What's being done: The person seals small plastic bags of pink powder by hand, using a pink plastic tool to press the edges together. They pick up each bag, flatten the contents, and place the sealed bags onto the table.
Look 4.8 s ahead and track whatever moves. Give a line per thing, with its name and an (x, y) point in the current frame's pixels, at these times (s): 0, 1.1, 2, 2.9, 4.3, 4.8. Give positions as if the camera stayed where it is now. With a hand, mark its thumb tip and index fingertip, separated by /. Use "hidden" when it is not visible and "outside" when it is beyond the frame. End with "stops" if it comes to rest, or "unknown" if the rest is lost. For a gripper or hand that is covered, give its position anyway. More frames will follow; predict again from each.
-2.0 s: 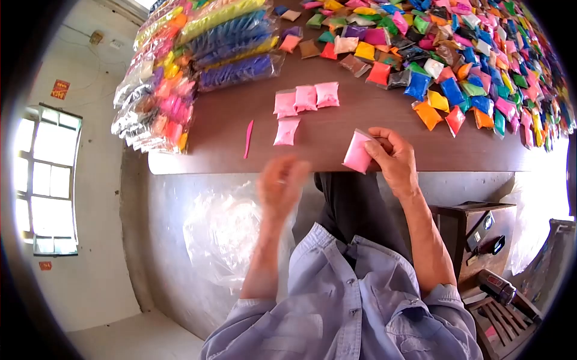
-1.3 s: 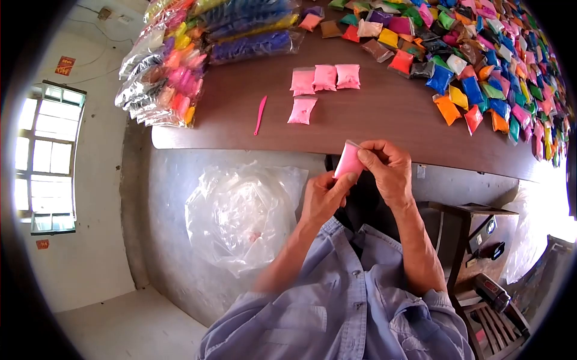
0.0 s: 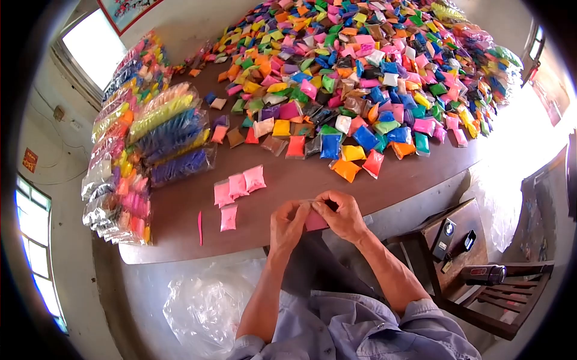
small bag of pink powder: (315, 218) (314, 199) (311, 195) (312, 189) (309, 201) (307, 199)
left hand: (305, 205)/(306, 206) (307, 192)/(304, 199) (306, 193)/(303, 202) (313, 198)/(309, 204) (301, 193)/(302, 195) (301, 193)/(301, 196)
right hand: (315, 204)/(316, 202) (318, 186)/(318, 184) (315, 187)/(318, 192) (316, 185)/(320, 190) (313, 189)/(313, 189) (313, 189)/(314, 189)

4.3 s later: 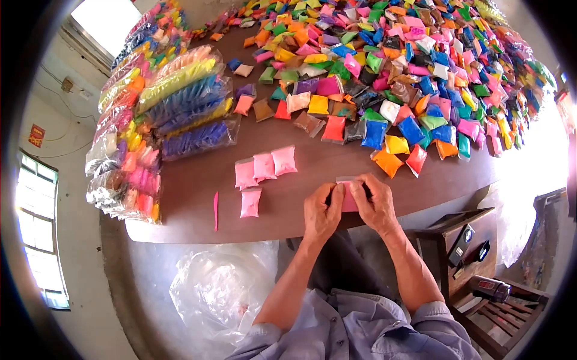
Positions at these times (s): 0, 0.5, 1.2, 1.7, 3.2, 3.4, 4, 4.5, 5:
small bag of pink powder: (348, 195) (347, 193) (352, 189) (351, 183) (349, 174) (350, 182) (349, 192) (348, 200) (351, 202)
left hand: (340, 185)/(339, 187) (340, 186)/(338, 188) (356, 188)/(346, 194) (353, 191)/(345, 199) (346, 186)/(341, 192) (343, 187)/(339, 192) (346, 188)/(337, 197) (337, 185)/(339, 188) (343, 183)/(340, 191)

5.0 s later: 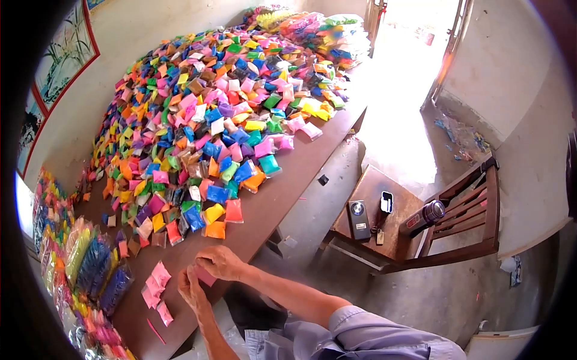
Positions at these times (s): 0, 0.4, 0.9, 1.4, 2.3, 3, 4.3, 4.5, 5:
small bag of pink powder: (206, 274) (203, 274) (204, 272) (198, 266) (191, 258) (192, 255) (201, 270) (202, 271) (202, 266)

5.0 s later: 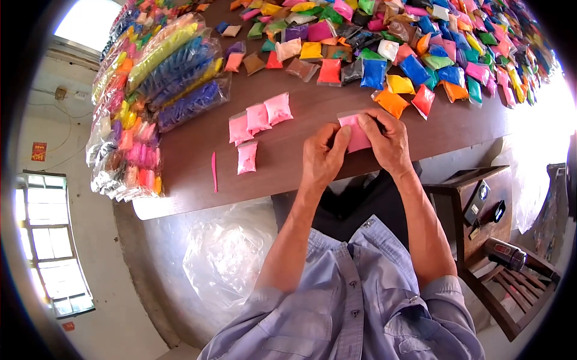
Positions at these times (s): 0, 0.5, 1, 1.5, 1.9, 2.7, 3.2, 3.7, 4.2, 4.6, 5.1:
small bag of pink powder: (355, 132) (349, 126) (344, 117) (339, 114) (343, 117) (344, 134) (350, 143) (353, 140) (354, 145) (350, 142) (344, 143)
left hand: (346, 130)/(345, 135) (348, 127)/(344, 126) (347, 129)/(341, 123) (346, 129)/(340, 120) (344, 129)/(341, 122) (343, 127)/(342, 123) (344, 130)/(342, 126) (341, 128)/(343, 131) (346, 132)/(342, 130) (344, 139)/(338, 134) (219, 175)/(213, 173)
right hand: (361, 118)/(361, 115) (355, 122)/(356, 113) (355, 121)/(356, 115) (354, 124)/(353, 113) (355, 125)/(354, 119) (353, 131)/(354, 125) (353, 130)/(353, 125) (357, 123)/(357, 122) (356, 125)/(356, 120) (356, 124)/(357, 119) (354, 128)/(353, 115)

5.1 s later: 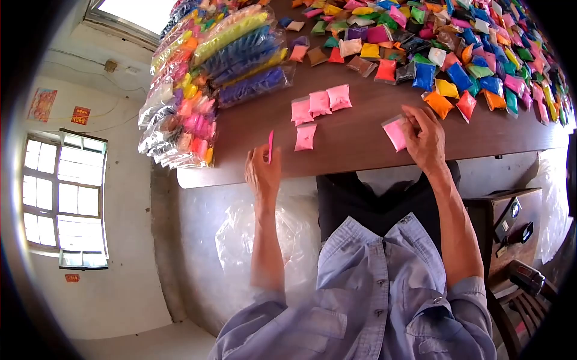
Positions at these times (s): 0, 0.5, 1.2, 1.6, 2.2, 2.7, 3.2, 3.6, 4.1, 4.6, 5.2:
small bag of pink powder: (396, 133) (399, 133) (397, 132) (398, 132) (399, 132) (404, 130) (404, 130) (400, 131) (400, 132) (400, 131) (415, 147)
pink plastic knife-shaped tool: (270, 147) (265, 139) hidden hidden (393, 137) (406, 127) (405, 128) (395, 134) (380, 128) (373, 130) (409, 149)
left hand: (276, 149)/(270, 147) (261, 144)/(261, 144) (264, 142)/(269, 135) (284, 189)/(287, 183) (387, 138)/(385, 137) (398, 128)/(395, 130) (395, 129)/(392, 131) (386, 134)/(384, 135) (375, 133)/(372, 134) (367, 137)/(364, 137) (402, 152)/(400, 152)
right hand: (405, 121)/(405, 108) (407, 142)/(409, 129) (405, 145)/(406, 133) (405, 146)/(407, 135) (408, 151)/(408, 140) (407, 150)/(408, 140) (407, 150)/(409, 141) (408, 150)/(409, 141) (407, 151)/(409, 142) (402, 146)/(408, 135) (429, 152)/(430, 149)

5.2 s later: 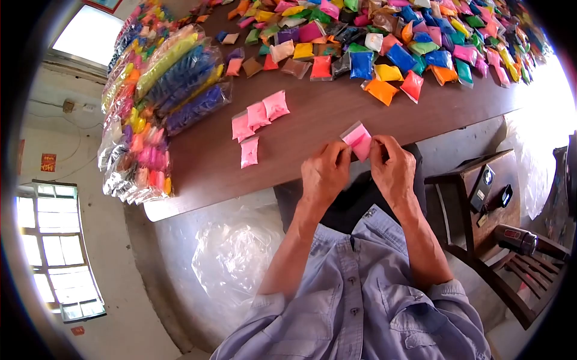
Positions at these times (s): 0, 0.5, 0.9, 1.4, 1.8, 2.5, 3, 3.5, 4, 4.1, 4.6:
small bag of pink powder: (358, 141) (359, 143) (381, 140) (429, 133) (437, 130) (372, 153) (371, 151) (368, 141) stops
pink plastic knife-shaped tool: (353, 144) (343, 144) (319, 124) (341, 131) (395, 151) (372, 149) (359, 131) (363, 138) (354, 133) (353, 132) (364, 140)
left hand: (347, 149)/(345, 149) (338, 147)/(334, 149) (316, 128)/(314, 129) (337, 137)/(334, 135) (387, 155)/(386, 150) (364, 154)/(362, 151) (353, 133)/(351, 135) (356, 142)/(354, 138) (346, 137)/(344, 137) (345, 138)/(343, 139) (357, 142)/(353, 142)
right hand: (376, 143)/(376, 140) (377, 147)/(379, 143) (401, 143)/(397, 141) (446, 141)/(444, 137) (451, 142)/(449, 138) (385, 157)/(392, 155) (386, 155)/(394, 152) (399, 157)/(409, 141) (448, 143)/(445, 136) (451, 155)/(442, 143) (379, 169)/(373, 156)

